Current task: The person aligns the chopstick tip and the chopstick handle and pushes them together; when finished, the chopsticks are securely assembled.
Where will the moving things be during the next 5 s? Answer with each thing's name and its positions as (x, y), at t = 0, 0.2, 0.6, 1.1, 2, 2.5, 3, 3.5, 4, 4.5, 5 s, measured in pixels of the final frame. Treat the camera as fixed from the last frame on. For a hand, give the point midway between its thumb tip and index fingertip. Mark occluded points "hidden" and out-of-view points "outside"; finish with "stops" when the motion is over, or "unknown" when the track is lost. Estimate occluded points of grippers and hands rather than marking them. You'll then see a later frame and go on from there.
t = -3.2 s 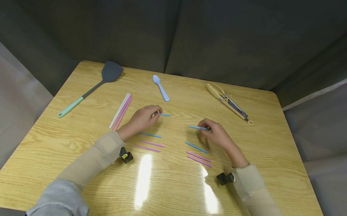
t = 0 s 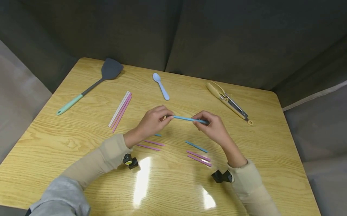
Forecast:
blue chopstick tip: (175, 117) (175, 117) (173, 122) (145, 107) hidden hidden (120, 120) stops
blue chopstick handle: (195, 120) (196, 119) (194, 123) (158, 96) (130, 102) stops
blue chopstick tip: (157, 135) (157, 135) (157, 135) (157, 135) (157, 135) (157, 135) (157, 135) (150, 134) (154, 126) (160, 113) (169, 114)
blue chopstick handle: (196, 147) (196, 147) (196, 147) (196, 147) (197, 141) (201, 134) (200, 133) (199, 134) (200, 129) (201, 122) (199, 119)
left hand: (179, 117) (179, 117) (174, 123) (148, 111) (131, 115) (132, 116) (155, 131) (156, 132) (162, 125) (170, 112) (177, 113)
right hand: (197, 120) (198, 120) (199, 119) (199, 139) (203, 143) (205, 135) (205, 134) (204, 135) (205, 129) (203, 122) (202, 119)

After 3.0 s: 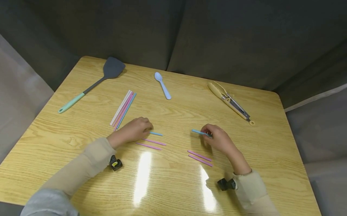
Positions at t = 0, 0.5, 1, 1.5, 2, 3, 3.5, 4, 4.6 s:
blue chopstick tip: (153, 133) (153, 133) (158, 125) (166, 112) (174, 113) (179, 115) (180, 117) (179, 119) (158, 108)
blue chopstick handle: (202, 133) (201, 134) (201, 129) (202, 122) (201, 119) (200, 119) (201, 121) (199, 121) (176, 99)
left hand: (157, 130) (157, 132) (163, 125) (172, 111) (179, 112) (182, 115) (183, 117) (181, 120) (159, 113)
right hand: (207, 134) (205, 134) (206, 129) (205, 122) (203, 118) (202, 119) (203, 121) (202, 120) (205, 139)

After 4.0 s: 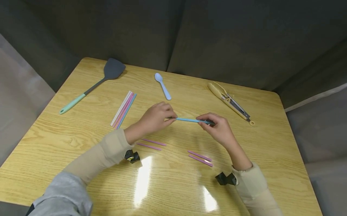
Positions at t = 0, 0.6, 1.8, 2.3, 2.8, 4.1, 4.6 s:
blue chopstick tip: (178, 119) (158, 109) hidden (124, 119) stops
blue chopstick handle: (199, 121) (175, 99) (135, 101) stops
pink chopstick tip: (154, 142) (154, 142) (154, 142) (154, 142) (159, 144) (163, 126) (169, 114)
pink chopstick handle: (200, 156) (200, 156) (194, 154) (195, 152) (195, 152) (201, 136) (199, 122)
left hand: (181, 120) (159, 113) (135, 113) (151, 125) (163, 140) (166, 125) (173, 114)
right hand: (202, 121) (205, 139) (201, 154) (201, 152) (201, 151) (205, 137) (204, 122)

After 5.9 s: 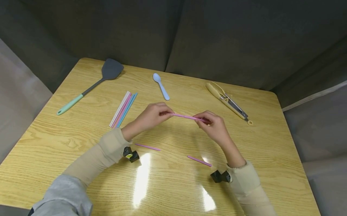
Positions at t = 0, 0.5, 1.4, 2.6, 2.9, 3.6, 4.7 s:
pink chopstick tip: (176, 115) (177, 117) (178, 115) (159, 112) (143, 111) (132, 112) (124, 118)
pink chopstick handle: (196, 119) (197, 120) (198, 118) (176, 103) (156, 100) (138, 101) (134, 101)
pink chopstick handle: (200, 161) (200, 161) (200, 161) (200, 161) (194, 159) (199, 154) (202, 143)
left hand: (178, 115) (180, 117) (182, 115) (159, 116) (146, 114) (136, 116) (153, 133)
right hand: (200, 119) (201, 121) (202, 119) (204, 138) (202, 156) (205, 154) (207, 145)

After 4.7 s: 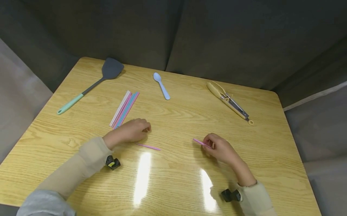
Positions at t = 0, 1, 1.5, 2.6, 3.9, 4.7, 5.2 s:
pink chopstick tip: (149, 147) (153, 145) (160, 123) (178, 110) (178, 111) (177, 114) (157, 102)
pink chopstick handle: (202, 143) (203, 142) (204, 129) (199, 115) (198, 115) (196, 118) (173, 90)
left hand: (154, 132) (156, 144) (165, 123) (181, 110) (181, 112) (179, 115) (158, 106)
right hand: (208, 145) (208, 142) (208, 129) (204, 116) (200, 116) (200, 117) (206, 121)

